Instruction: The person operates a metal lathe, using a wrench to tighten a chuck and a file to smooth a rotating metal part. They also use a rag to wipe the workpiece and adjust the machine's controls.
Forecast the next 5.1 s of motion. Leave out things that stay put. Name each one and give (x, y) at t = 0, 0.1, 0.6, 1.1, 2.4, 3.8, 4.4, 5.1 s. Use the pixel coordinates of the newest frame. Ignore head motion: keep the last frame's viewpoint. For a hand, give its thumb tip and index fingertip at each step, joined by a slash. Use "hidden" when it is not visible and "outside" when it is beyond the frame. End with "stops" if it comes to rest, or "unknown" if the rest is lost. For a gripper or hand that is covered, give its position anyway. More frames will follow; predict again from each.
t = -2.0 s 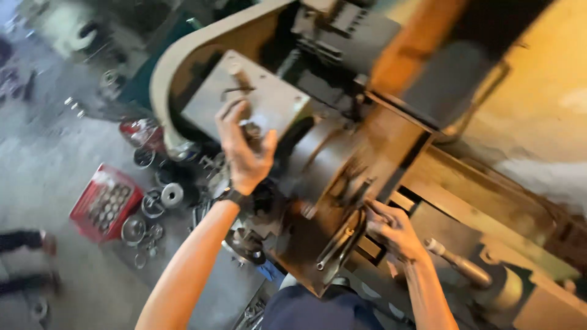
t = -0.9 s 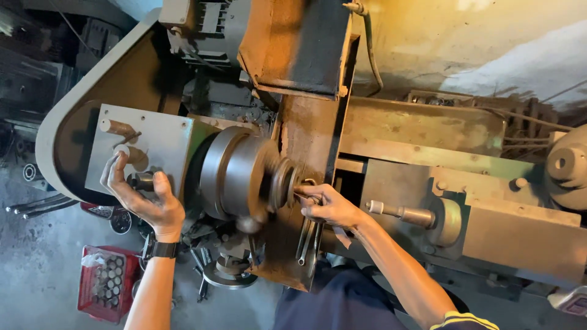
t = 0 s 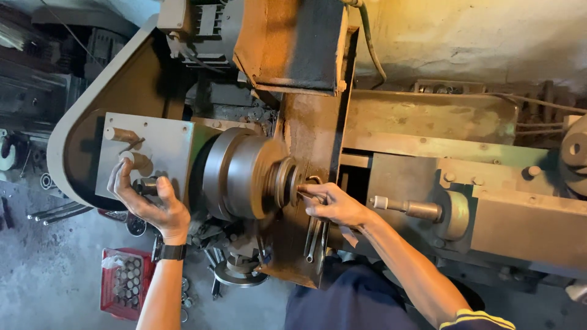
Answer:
strip of sandpaper: (337, 221) (337, 221) (340, 225) (350, 223) (320, 299) (354, 285) (356, 227) (346, 219)
left hand: (162, 178)/(128, 162) (161, 178)/(128, 161) (164, 178)/(129, 162) (171, 176)/(133, 162) (281, 293)/(285, 281) (341, 317)/(349, 307) (154, 226)/(138, 218) (164, 178)/(110, 163)
right hand: (309, 213)/(294, 197) (310, 213)/(295, 193) (311, 214)/(299, 193) (329, 209)/(322, 187) (314, 277)/(311, 280) (358, 247)/(351, 247) (345, 198)/(334, 195) (325, 189)/(317, 185)

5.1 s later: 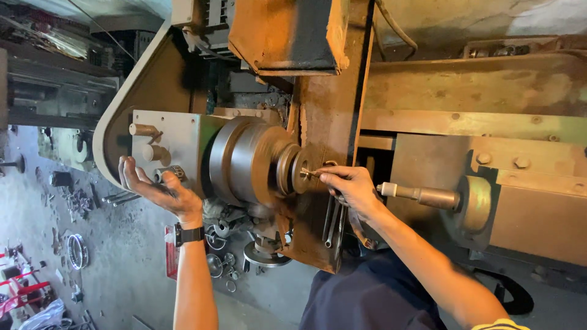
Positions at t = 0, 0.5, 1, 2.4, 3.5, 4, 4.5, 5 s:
strip of sandpaper: (347, 206) (318, 180) (317, 181) (318, 180) (317, 178) (318, 181) (319, 181) (412, 208)
left hand: (166, 173)/(127, 163) (169, 176)/(132, 167) (166, 174)/(131, 163) (172, 174)/(143, 161) (174, 171)/(145, 158) (175, 173)/(145, 160) (175, 174)/(146, 159) (284, 227)/(272, 209)
right hand: (324, 177)/(318, 173) (316, 187)/(309, 174) (323, 195)/(304, 170) (325, 192)/(307, 177) (322, 190)/(306, 176) (324, 193)/(306, 177) (326, 195)/(310, 182) (422, 227)/(418, 218)

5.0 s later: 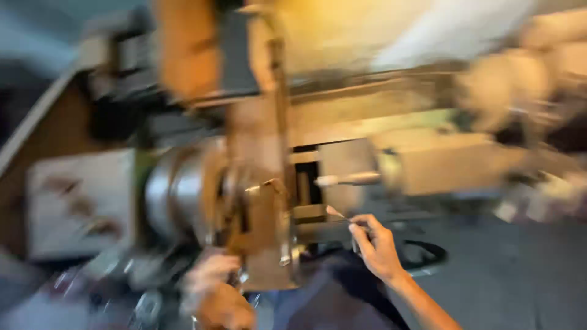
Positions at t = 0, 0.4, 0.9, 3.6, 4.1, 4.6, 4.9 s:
grey-brown rag: hidden hidden hidden outside outside (274, 291) (298, 246)
left hand: (232, 269)/(216, 254) (350, 277)/(348, 256) (337, 268)/(335, 251) outside outside (285, 302)/(259, 281) (292, 287)/(274, 265)
right hand: (353, 229)/(348, 223) (532, 199)/(537, 198) (520, 188)/(525, 186) unknown

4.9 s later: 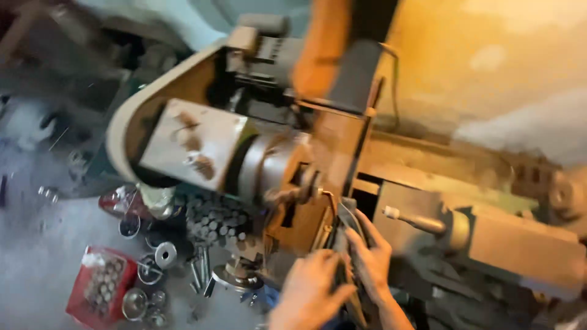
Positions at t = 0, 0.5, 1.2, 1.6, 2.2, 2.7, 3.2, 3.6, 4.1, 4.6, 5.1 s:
grey-brown rag: (350, 252) (329, 244) (332, 249) (334, 254) (327, 235) (337, 284) (231, 300) (158, 251) (180, 237) (202, 224) (202, 224)
steel pin with needle bearing: (199, 164) (199, 164) (199, 164) (199, 164) (199, 164) (199, 164) (199, 164) (199, 164) (199, 164) (265, 242) (347, 277)
left hand: (349, 280)/(339, 253) (291, 136)/(276, 134) (263, 281)/(260, 270) (232, 208)/(231, 200) (277, 143)/(264, 143) (255, 238)/(243, 223) (247, 302)/(235, 289) (183, 242)/(148, 242) (186, 204)/(154, 194) (268, 244)/(266, 223) (326, 285)/(330, 259)
right hand: (350, 231)/(357, 213) (326, 212)/(329, 186) (328, 204)/(326, 192) (334, 200)/(328, 192) (316, 220)/(325, 192) (341, 230)/(341, 212) (241, 304)/(235, 277) (287, 314)/(286, 289) (312, 299)/(308, 289) (310, 277)/(312, 260) (343, 286)/(344, 262)

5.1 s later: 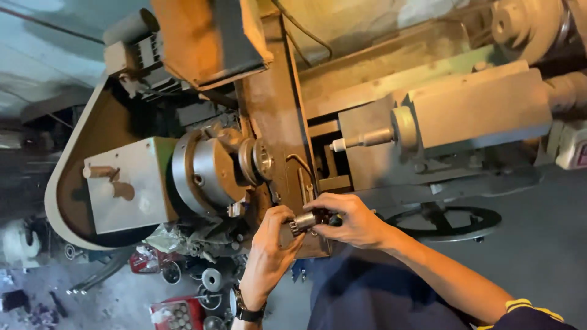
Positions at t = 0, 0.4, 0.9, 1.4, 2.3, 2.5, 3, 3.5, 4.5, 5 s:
steel pin with needle bearing: (307, 221) (308, 192) (282, 152) (280, 142) (272, 144) (275, 154) (271, 156) (269, 159) (264, 157) (264, 157)
left hand: (301, 237)/(289, 213) (225, 179)/(209, 165) (192, 163)/(176, 153) (192, 166)/(177, 157) (254, 164)/(230, 147) (273, 160)/(237, 149) (271, 164)/(243, 150) (269, 167)/(241, 153) (207, 179)/(169, 169) (195, 144)/(176, 134)
right hand: (316, 229)/(305, 208) (312, 202)/(309, 185) (285, 165)/(284, 148) (282, 162)/(277, 140) (272, 122)/(260, 129) (260, 118)/(250, 145) (257, 121)/(251, 142) (255, 129)/(251, 143) (310, 180)/(308, 172) (309, 246)/(323, 216)

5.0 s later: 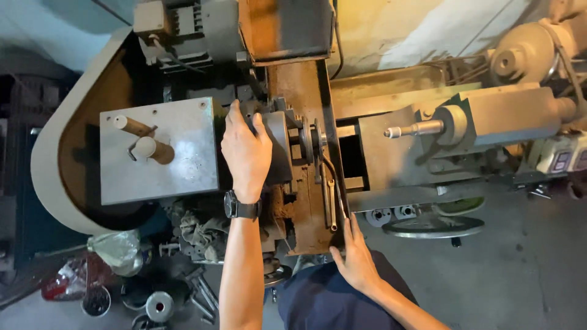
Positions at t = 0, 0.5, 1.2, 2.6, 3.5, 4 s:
steel pin with needle bearing: (322, 139) (322, 139) hidden hidden (370, 172) (297, 248)
straight metal rod: (345, 204) (336, 217) (315, 203) (313, 196) (355, 217) (359, 190)
left hand: (256, 115)/(235, 101) (257, 125)/(242, 112) (332, 137)/(333, 128) (329, 134)/(332, 128) (379, 187)/(380, 161) (309, 251)/(300, 235)
right hand: (332, 247)/(348, 216) (340, 218)/(344, 212) (328, 221)/(311, 214) (316, 207)/(308, 204) (352, 226)/(350, 222) (360, 177)/(363, 171)

